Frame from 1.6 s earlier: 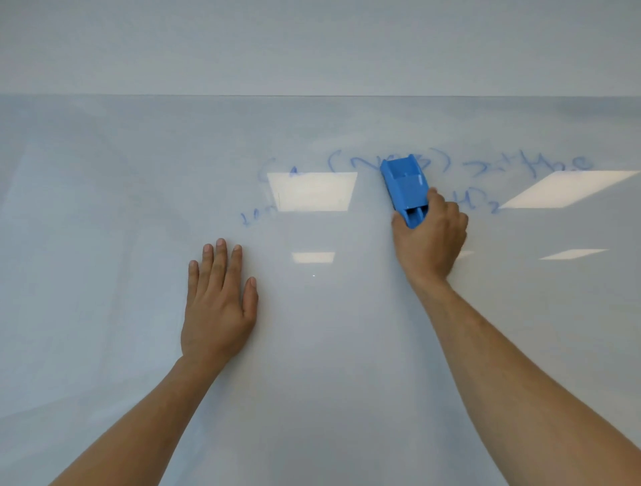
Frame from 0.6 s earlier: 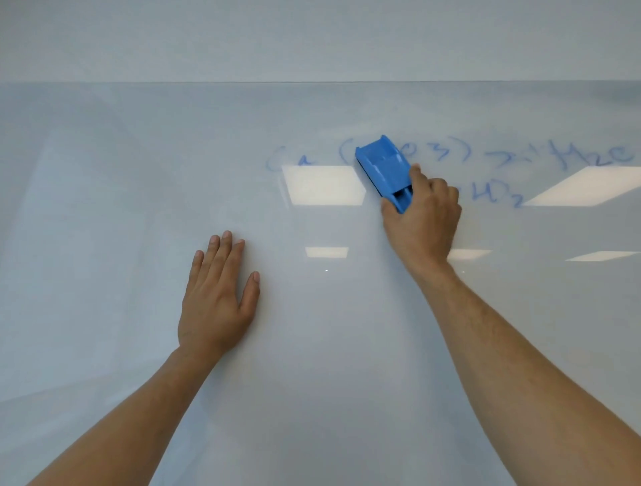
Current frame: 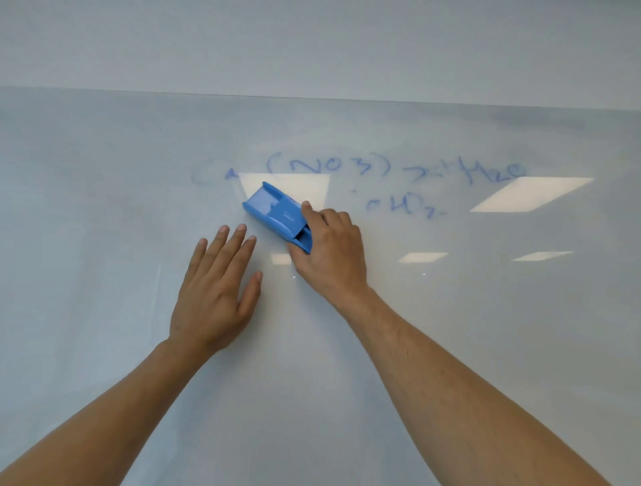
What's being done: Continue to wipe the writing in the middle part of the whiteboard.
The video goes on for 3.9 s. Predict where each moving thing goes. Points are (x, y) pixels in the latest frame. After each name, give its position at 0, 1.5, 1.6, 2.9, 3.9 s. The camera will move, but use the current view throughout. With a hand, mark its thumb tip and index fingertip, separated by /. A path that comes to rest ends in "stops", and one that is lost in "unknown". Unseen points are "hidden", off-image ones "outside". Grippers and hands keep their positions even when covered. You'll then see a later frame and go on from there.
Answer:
blue whiteboard eraser: (281, 215) (470, 210) (484, 208) (505, 174) (333, 200)
left hand: (256, 274)/(249, 239) (302, 264)/(290, 232) (312, 262)/(300, 229) (378, 257)/(362, 224) (337, 249)/(336, 218)
right hand: (293, 240)/(306, 200) (461, 231)/(497, 209) (474, 231)/(511, 211) (502, 195)/(530, 170) (348, 222)/(355, 180)

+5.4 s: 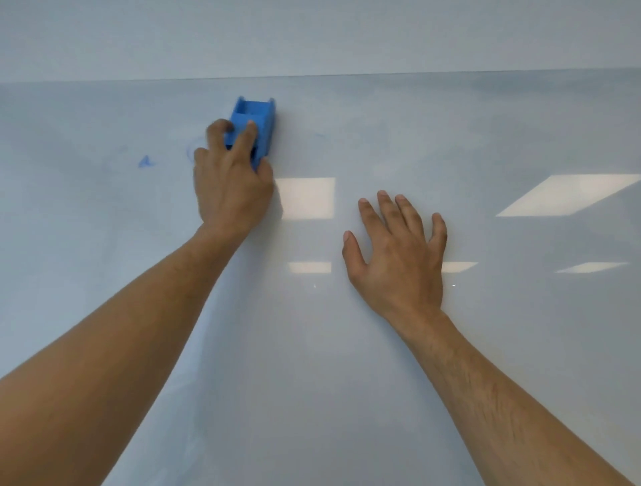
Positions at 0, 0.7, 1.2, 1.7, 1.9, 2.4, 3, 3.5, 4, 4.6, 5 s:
blue whiteboard eraser: (250, 132) (237, 140) (314, 158) (133, 154) (213, 168) (113, 153) (195, 154) (128, 145) (258, 160) (188, 141) (327, 189)
left hand: (261, 159)/(251, 127) (248, 168)/(234, 134) (312, 191)/(310, 152) (152, 181)/(128, 148) (220, 200)/(213, 161) (130, 182)/(111, 146) (206, 184)/(193, 144) (148, 170)/(120, 135) (257, 192)/(259, 147) (198, 169)/(186, 128) (312, 217)/(337, 181)
right hand: (353, 233)/(369, 202) (354, 235)/(370, 200) (354, 236)/(370, 202) (356, 235)/(372, 203) (310, 239)/(336, 203) (285, 247)/(309, 212) (284, 247)/(310, 213) (285, 249)/(309, 213) (284, 250)/(308, 212) (280, 251)/(303, 213) (335, 221)/(357, 154)

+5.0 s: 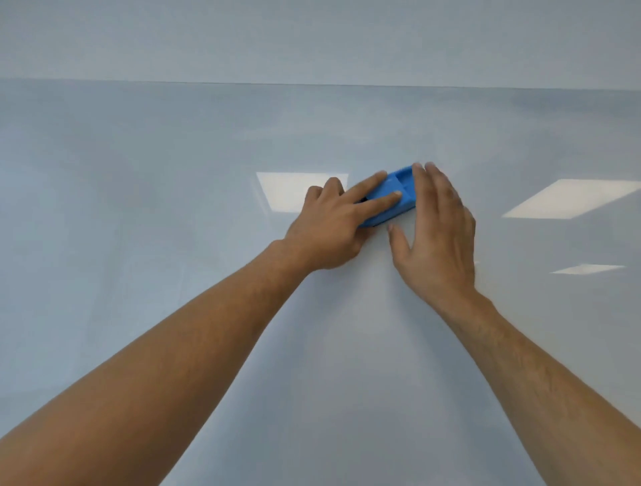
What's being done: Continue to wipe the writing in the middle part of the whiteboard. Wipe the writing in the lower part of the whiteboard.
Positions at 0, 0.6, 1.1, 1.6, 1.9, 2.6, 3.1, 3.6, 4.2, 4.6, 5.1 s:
blue whiteboard eraser: (389, 196) (363, 176) (242, 175) (428, 137) (592, 179) (424, 303) (575, 357) outside outside outside outside
left hand: (371, 220)/(396, 189) (337, 234)/(332, 221) (335, 254)/(335, 227) (335, 252)/(339, 219) (337, 254)/(339, 220) (333, 256)/(330, 225) (298, 369)/(292, 326) (311, 409)/(313, 360) outside/(369, 432) outside/(370, 437) outside/(402, 485)
right hand: (394, 225)/(421, 168) (367, 193)/(395, 157) (261, 186)/(261, 139) (428, 160)/(461, 126) (576, 203)/(612, 196) (441, 342)/(460, 291) (559, 393)/(617, 370) outside outside outside outside

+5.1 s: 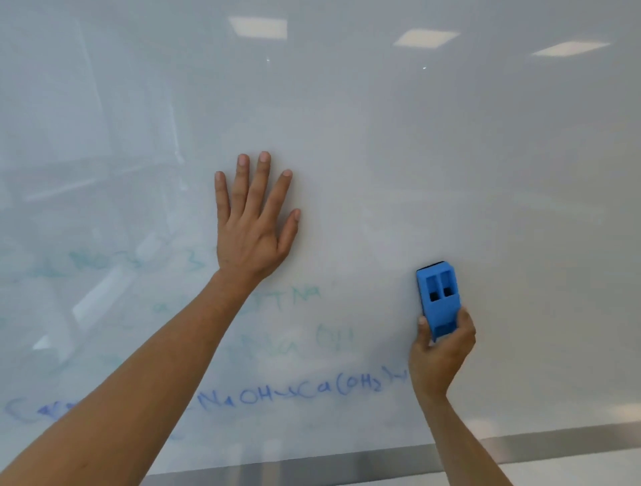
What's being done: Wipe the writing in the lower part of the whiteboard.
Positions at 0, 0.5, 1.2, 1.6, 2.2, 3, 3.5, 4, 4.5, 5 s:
blue whiteboard eraser: (440, 300) (428, 307) (279, 321) (302, 314) (276, 310) (199, 256) (268, 300) (110, 296) (129, 310) (174, 301)
left hand: (292, 204)/(281, 166) (292, 207)/(281, 167) (299, 239)/(292, 205) (288, 319)/(296, 289) (274, 334)/(268, 297) (220, 265)/(186, 240) (269, 322)/(266, 287) (145, 295)/(101, 280) (147, 321)/(123, 296) (182, 320)/(170, 286)
right hand: (422, 317)/(458, 308) (425, 329)/(453, 316) (301, 337)/(297, 309) (330, 312)/(312, 291) (348, 230)/(354, 197) (349, 231)/(355, 198) (351, 230)/(357, 199) (279, 237)/(286, 201) (210, 228)/(210, 191) (212, 229)/(210, 192)

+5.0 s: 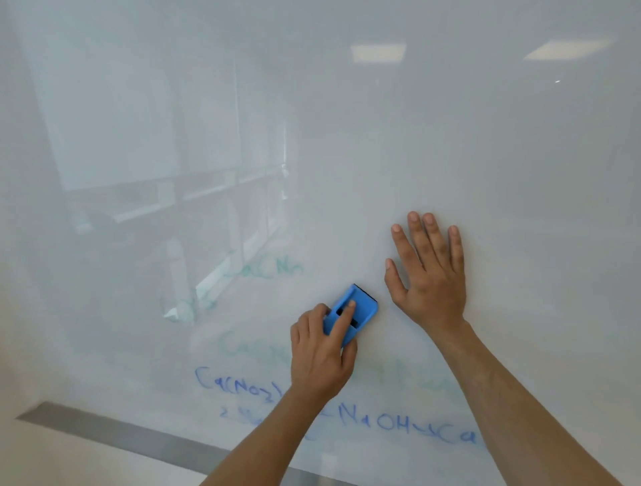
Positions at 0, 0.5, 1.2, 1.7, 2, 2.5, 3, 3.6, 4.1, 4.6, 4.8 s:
blue whiteboard eraser: (349, 316) (227, 277) (202, 282) (327, 347) (231, 308) (288, 331) (152, 305) (170, 313) (250, 342) (282, 350) (294, 366)
left hand: (353, 335)/(347, 301) (251, 279)/(220, 262) (224, 284)/(191, 269) (320, 362)/(327, 335) (248, 314)/(224, 296) (286, 346)/(282, 318) (170, 309)/(139, 299) (191, 321)/(163, 304) (260, 365)/(245, 330) (272, 369)/(271, 338) (289, 381)/(300, 351)
right hand: (395, 255)/(404, 221) (392, 253)/(403, 221) (389, 257)/(402, 223) (389, 257)/(403, 223) (389, 257)/(404, 223) (334, 265)/(341, 229) (309, 260)/(313, 227) (309, 261)/(314, 228) (309, 263)/(314, 229) (284, 370)/(284, 335) (304, 374)/(310, 343)

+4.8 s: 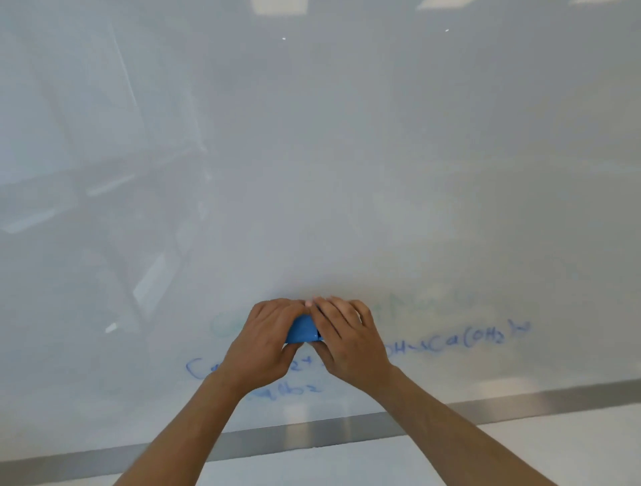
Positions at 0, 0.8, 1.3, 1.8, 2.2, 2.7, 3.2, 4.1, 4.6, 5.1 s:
blue whiteboard eraser: (303, 325) (550, 305) (406, 324) (510, 281) (395, 333) (382, 335) (396, 290) (372, 333) (360, 324) (330, 327)
left hand: (302, 340)/(309, 308) (386, 229)/(389, 200) (382, 232)/(392, 201) (383, 231)/(391, 199) (382, 231)/(392, 200) (380, 228)/(390, 199) (378, 228)/(388, 200) (366, 343)/(356, 313) (366, 347)/(363, 311) (352, 335)/(328, 311)
right hand: (313, 330)/(313, 300) (526, 311)/(564, 309) (422, 336)/(421, 312) (490, 291)/(530, 283) (423, 337)/(403, 317) (409, 328)/(387, 319) (427, 284)/(410, 269) (387, 330)/(368, 313) (387, 276)/(384, 255) (387, 276)/(384, 256)

